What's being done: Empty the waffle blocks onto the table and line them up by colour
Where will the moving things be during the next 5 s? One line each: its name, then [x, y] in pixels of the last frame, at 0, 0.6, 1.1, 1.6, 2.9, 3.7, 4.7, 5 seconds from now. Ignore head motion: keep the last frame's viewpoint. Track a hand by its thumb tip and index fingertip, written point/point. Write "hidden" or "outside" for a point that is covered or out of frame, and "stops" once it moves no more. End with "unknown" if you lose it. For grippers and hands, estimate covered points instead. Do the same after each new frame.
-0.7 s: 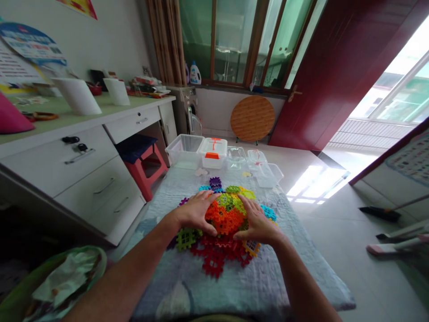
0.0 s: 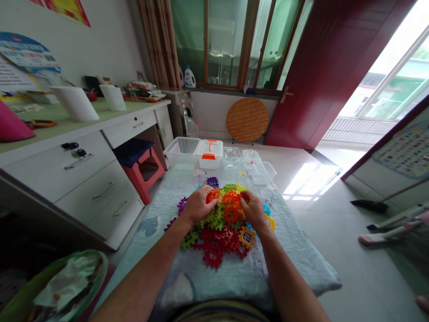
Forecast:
left hand: [217, 199]/[217, 195] [208, 239]/[199, 201] [217, 237]/[213, 199] [224, 215]/[220, 187] [225, 254]/[221, 213] [222, 209]/[222, 195] [207, 211]/[197, 189] [207, 193]/[201, 186]
right hand: [241, 198]/[238, 196] [231, 204]/[240, 189] [226, 209]/[231, 188] [229, 201]/[230, 192] [239, 237]/[244, 202] [229, 201]/[234, 182] [222, 185]/[225, 181] [217, 193]/[220, 191]

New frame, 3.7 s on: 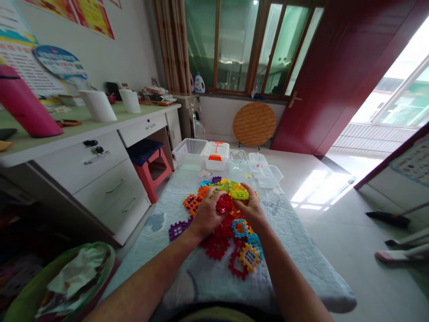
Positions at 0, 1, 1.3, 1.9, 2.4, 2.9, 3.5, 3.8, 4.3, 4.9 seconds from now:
pile of colourful waffle blocks: [225, 219] [223, 221] [223, 222] [225, 225] [219, 219] [218, 225] [219, 221] [219, 222] [223, 221] [226, 222]
left hand: [226, 209]/[227, 195] [212, 211]/[203, 188] [212, 193]/[207, 186] [227, 185]/[231, 186] [257, 286]/[263, 255] [236, 274]/[242, 255] [218, 239]/[224, 236] [208, 239]/[214, 231] [194, 223]/[189, 210] [221, 247]/[218, 214]
right hand: [234, 201]/[240, 183] [227, 185]/[230, 183] [222, 194]/[225, 192] [226, 206]/[231, 208] [220, 180]/[220, 177] [218, 190]/[217, 190] [238, 200]/[235, 201] [250, 204]/[245, 200] [247, 214]/[247, 201] [229, 221]/[214, 209]

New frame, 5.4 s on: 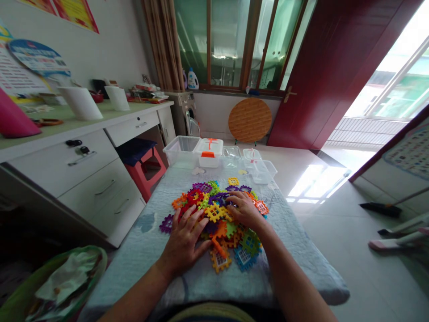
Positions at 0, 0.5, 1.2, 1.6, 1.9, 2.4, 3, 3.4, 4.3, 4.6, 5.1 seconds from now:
purple waffle block: hidden [242, 191] [242, 191] [240, 192] [258, 192] [275, 202] [268, 194] stops
left hand: [209, 240]/[208, 221] [195, 226]/[197, 213] [191, 219]/[189, 208] [184, 215]/[183, 207] [182, 213]/[182, 206] [224, 186]/[224, 179] [233, 191]/[235, 184] [229, 190]/[232, 179] [184, 194]/[185, 192] [183, 195]/[184, 192] [182, 196]/[183, 196]
right hand: [229, 206]/[225, 203] [257, 194]/[255, 195] [246, 195]/[244, 196] [243, 197]/[239, 194] [261, 190]/[257, 194] [270, 206]/[274, 197] [263, 197]/[268, 191] [255, 176]/[282, 168] [254, 169]/[276, 163] [260, 173]/[270, 167] [231, 198]/[230, 194]

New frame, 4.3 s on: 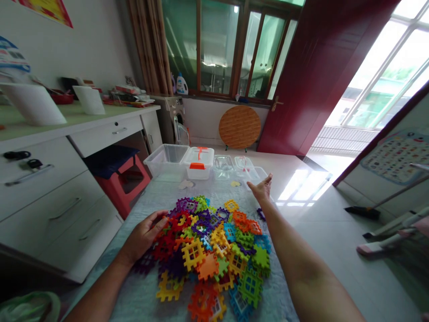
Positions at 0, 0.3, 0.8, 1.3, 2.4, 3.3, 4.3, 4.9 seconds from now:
purple waffle block: [223, 214] [223, 214] [219, 215] [249, 197] [269, 205] [264, 209] stops
orange window waffle block: [253, 227] [253, 227] [253, 227] [253, 227] [253, 227] [253, 227] [253, 227] [238, 220]
right hand: [248, 181]/[270, 174] [255, 186]/[264, 179] [223, 217]/[222, 211] [249, 196]/[249, 197] [267, 206]/[269, 202] [261, 212]/[266, 205] [261, 210]/[268, 201] [235, 218]/[231, 215]

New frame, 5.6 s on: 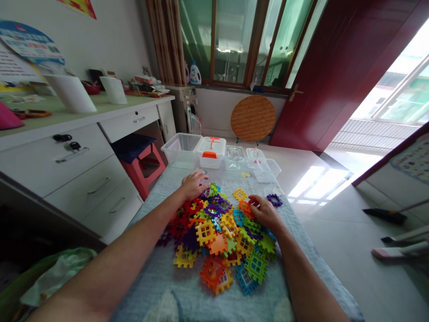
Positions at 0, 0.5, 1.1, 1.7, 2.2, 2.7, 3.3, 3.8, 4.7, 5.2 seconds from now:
pile of colourful waffle blocks: [217, 233] [215, 238] [212, 241] [214, 239] [213, 239] stops
orange waffle block: [244, 207] [244, 207] [244, 205] [260, 198] [257, 201] [257, 201] [256, 201] [256, 197] [261, 200] [259, 200]
left hand: [209, 185]/[208, 180] [209, 203]/[209, 197] [197, 264]/[205, 219] [182, 260]/[201, 240] [173, 239]/[177, 220] [165, 196]/[165, 195] [165, 200]/[166, 198] stops
right hand: [252, 207]/[247, 200] [251, 207]/[246, 203] [245, 211]/[243, 204] [263, 194]/[262, 192] [260, 202]/[261, 201] [267, 203]/[262, 201] [255, 203]/[259, 198] [252, 199]/[257, 196] [279, 192]/[278, 188] [263, 206]/[256, 191]

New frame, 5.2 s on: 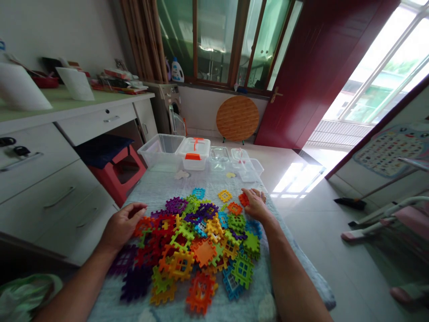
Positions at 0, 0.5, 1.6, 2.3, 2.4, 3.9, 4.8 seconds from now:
orange window waffle block: [235, 208] [235, 208] [234, 212] [250, 194] [245, 195] hidden [243, 197]
left hand: [146, 210]/[146, 208] [146, 210]/[146, 208] [146, 210]/[147, 208] [146, 210]/[147, 208] [146, 210]/[147, 208] [137, 205]/[149, 205] [152, 213]/[154, 209]
right hand: [248, 205]/[241, 190] [247, 206]/[241, 189] [231, 219]/[228, 208] [248, 201]/[246, 188] [246, 201]/[243, 190] [218, 194]/[216, 189] unknown

